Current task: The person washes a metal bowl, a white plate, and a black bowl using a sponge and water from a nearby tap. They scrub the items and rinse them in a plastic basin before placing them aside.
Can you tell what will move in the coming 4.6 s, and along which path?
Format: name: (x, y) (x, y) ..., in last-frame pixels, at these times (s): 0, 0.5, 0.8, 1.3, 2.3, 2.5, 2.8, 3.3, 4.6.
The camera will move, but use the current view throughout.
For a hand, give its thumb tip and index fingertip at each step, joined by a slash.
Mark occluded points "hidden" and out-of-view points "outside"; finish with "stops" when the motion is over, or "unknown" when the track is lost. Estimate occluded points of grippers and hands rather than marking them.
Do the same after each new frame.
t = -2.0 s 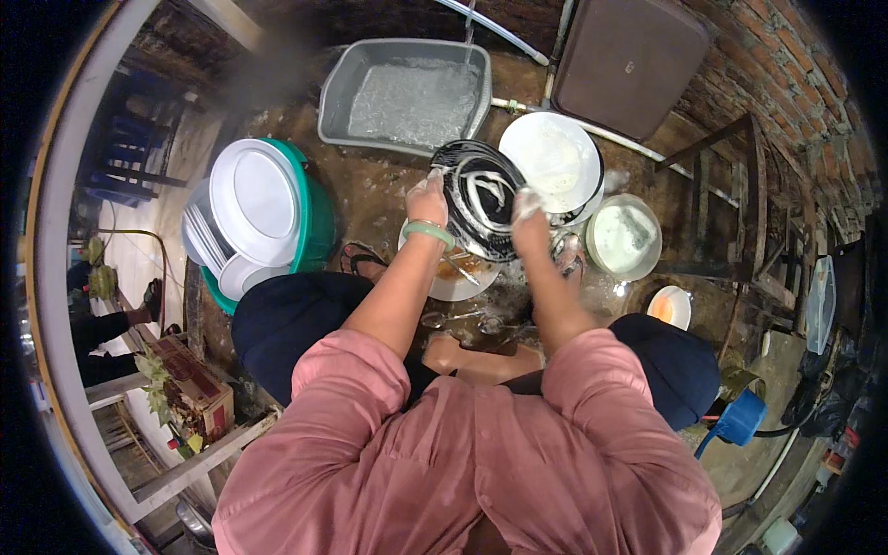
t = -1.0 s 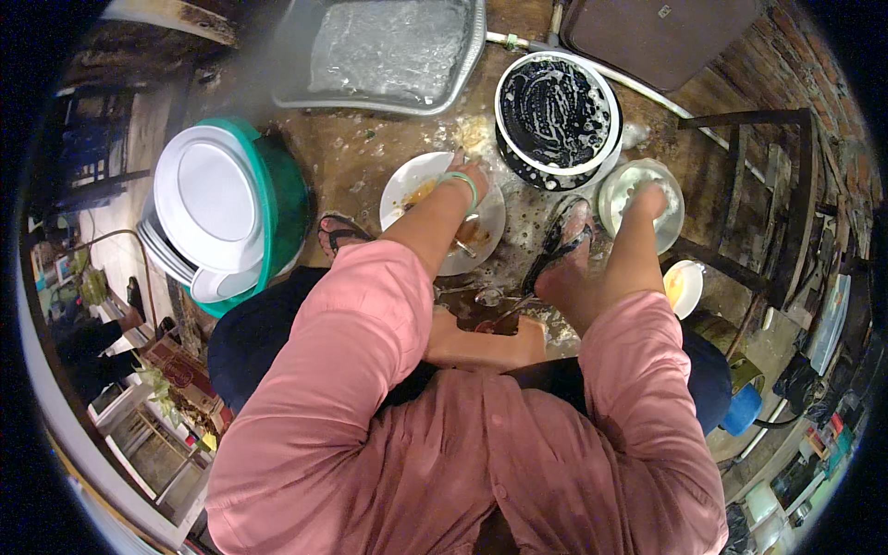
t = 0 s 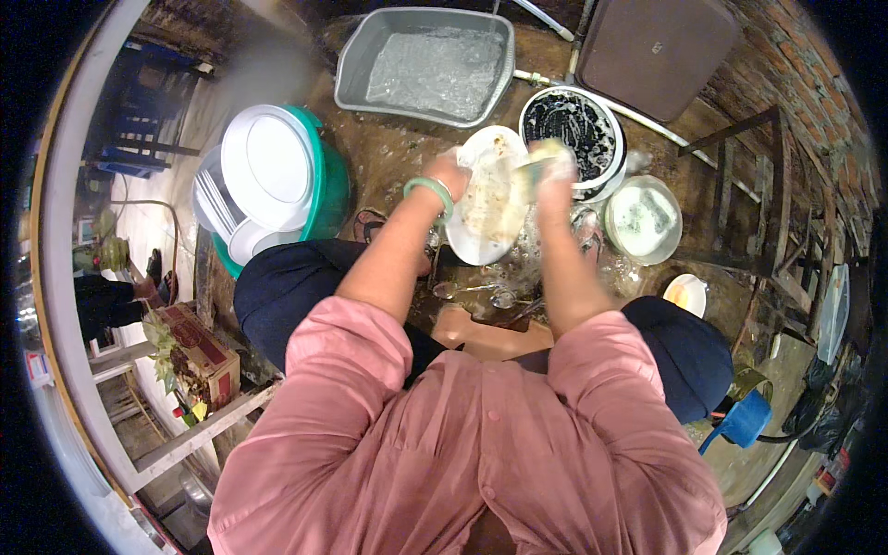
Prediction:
white plate: (487, 196) (504, 231) (507, 237) (513, 240) (508, 197) (510, 197) (490, 180) (503, 192) (511, 187)
soapy sponge: (547, 161) (553, 226) (531, 190) (546, 181) (506, 177) (567, 200) (501, 210) (474, 187) (626, 197)
left hand: (469, 170)/(470, 159) (482, 204)/(482, 197) (493, 207)/(494, 201) (497, 210)/(500, 200) (478, 173)/(474, 170) (474, 170)/(474, 171) (455, 158)/(453, 161) (463, 145)/(479, 161) (469, 156)/(479, 163)
right hand: (554, 165)/(554, 157) (535, 221)/(535, 223) (525, 190)/(536, 176) (532, 172)/(534, 176) (500, 176)/(507, 163) (541, 198)/(543, 199) (498, 214)/(499, 189) (462, 199)/(474, 157) (628, 182)/(619, 180)

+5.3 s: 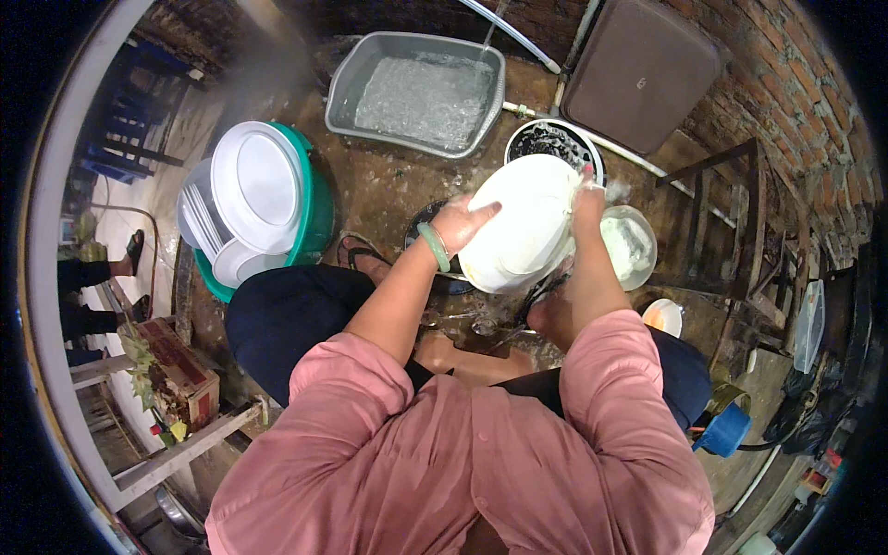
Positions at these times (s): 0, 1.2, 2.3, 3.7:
white plate: (522, 223) (498, 184) (558, 178) (558, 178)
black bowl: (438, 239) (438, 239) (438, 239) (487, 248)
soapy sponge: (584, 186) (486, 193) (620, 236) (449, 210)
left hand: (494, 207)/(500, 210) (461, 165)/(471, 172) (416, 244)/(403, 236) (453, 222)/(445, 213)
right hand: (578, 165)/(569, 189) (476, 196)/(477, 166) (613, 223)/(625, 227) (459, 216)/(463, 196)

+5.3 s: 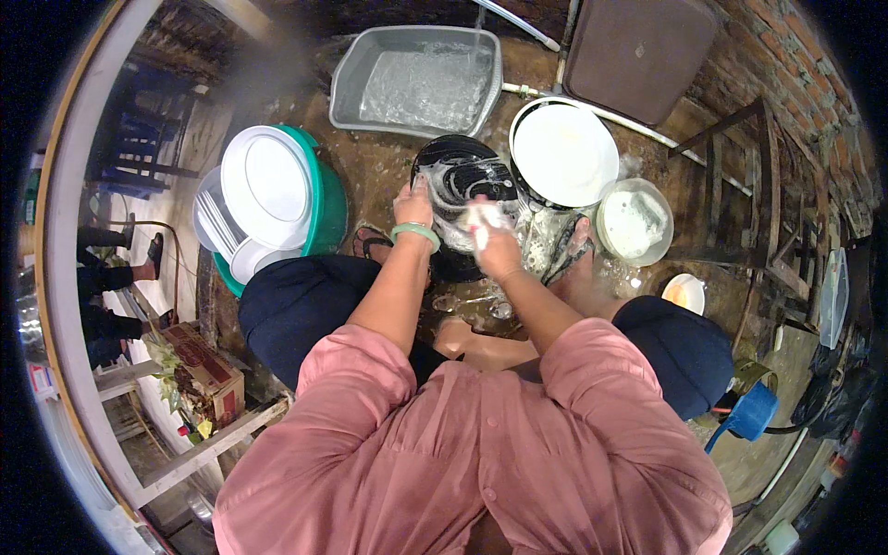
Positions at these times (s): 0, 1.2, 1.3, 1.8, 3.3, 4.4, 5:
black bowl: (465, 191) (483, 188) (515, 215) (504, 172) (559, 146) stops
black bowl with sticker: (457, 261) (457, 261) (457, 261) (457, 261) (462, 220) (524, 219) (491, 193)
soapy sponge: (484, 218) (506, 208) (501, 185) (514, 194) (638, 197) (574, 179) (484, 209)
left hand: (426, 174)/(436, 179) (439, 171)/(434, 173) (483, 191)/(476, 184) (505, 175)/(497, 179) (474, 218)/(479, 206) (502, 208)/(503, 195) (461, 177)/(463, 173)
right hand: (478, 231)/(477, 205) (493, 221)/(503, 194) (485, 207)/(494, 176) (501, 189)/(508, 177) (628, 188)/(642, 193) (574, 165)/(568, 173) (461, 221)/(476, 189)

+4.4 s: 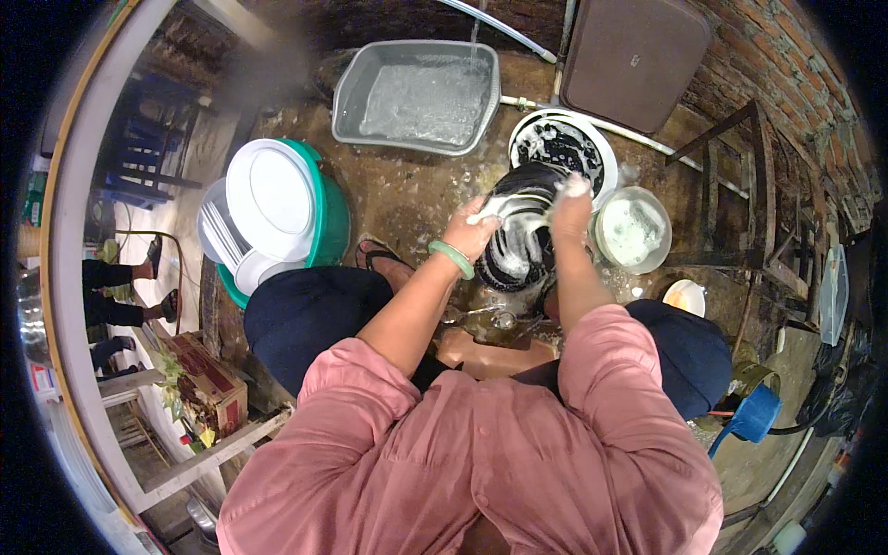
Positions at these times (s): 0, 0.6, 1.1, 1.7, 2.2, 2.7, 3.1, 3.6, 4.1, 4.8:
black bowl with sticker: (523, 228) (490, 207) (499, 202) (508, 234) (492, 195) (523, 221) (512, 230) (497, 200) (571, 154) (557, 161)
soapy sponge: (573, 189) (485, 220) (547, 165) (528, 157) (526, 184) (585, 185) (569, 194) (548, 183) (600, 186) (629, 207)
left hand: (502, 218)/(504, 206) (462, 189)/(464, 185) (448, 189)/(448, 190) (495, 197)/(488, 200) (443, 172)/(450, 173) (505, 207)/(507, 205) (490, 188)/(497, 189) (443, 174)/(452, 175) (482, 156)/(485, 170) (455, 321)/(447, 325)
right hand: (573, 175)/(567, 184) (462, 232)/(477, 201) (533, 167)/(540, 163) (513, 156)/(520, 147) (510, 189)/(522, 170) (572, 180)/(574, 186) (564, 178)/(562, 192) (539, 184)/(546, 185) (601, 173)/(602, 174) (620, 196)/(636, 216)

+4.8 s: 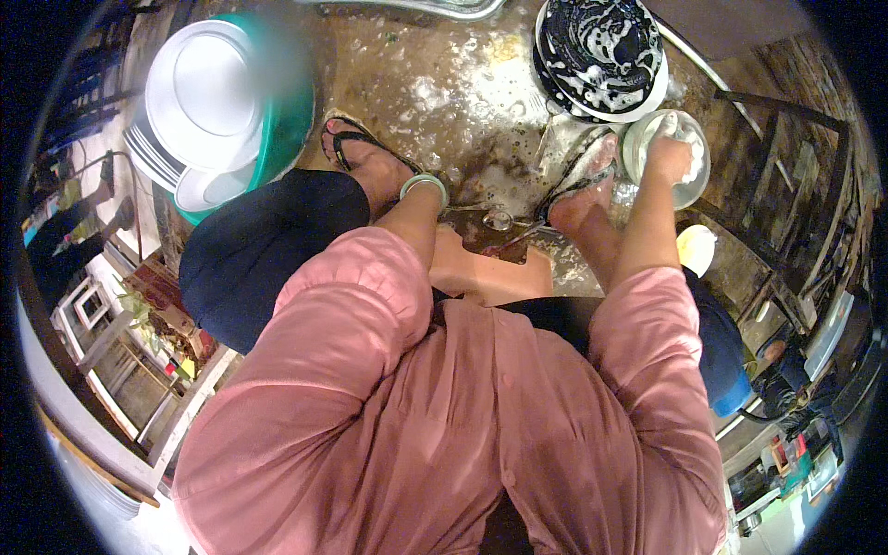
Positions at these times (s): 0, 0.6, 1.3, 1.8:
soapy sponge: (672, 135) (550, 129) (507, 120) (489, 118)
metal spoon: hidden (447, 218) (439, 149) (475, 95)
left hand: (439, 208)/(429, 210) (425, 204)/(420, 199) (448, 158)/(441, 152) (483, 91)/(504, 108)
right hand: (667, 120)/(676, 147) (542, 145)/(546, 150) (502, 140)/(510, 139) (482, 136)/(487, 136)

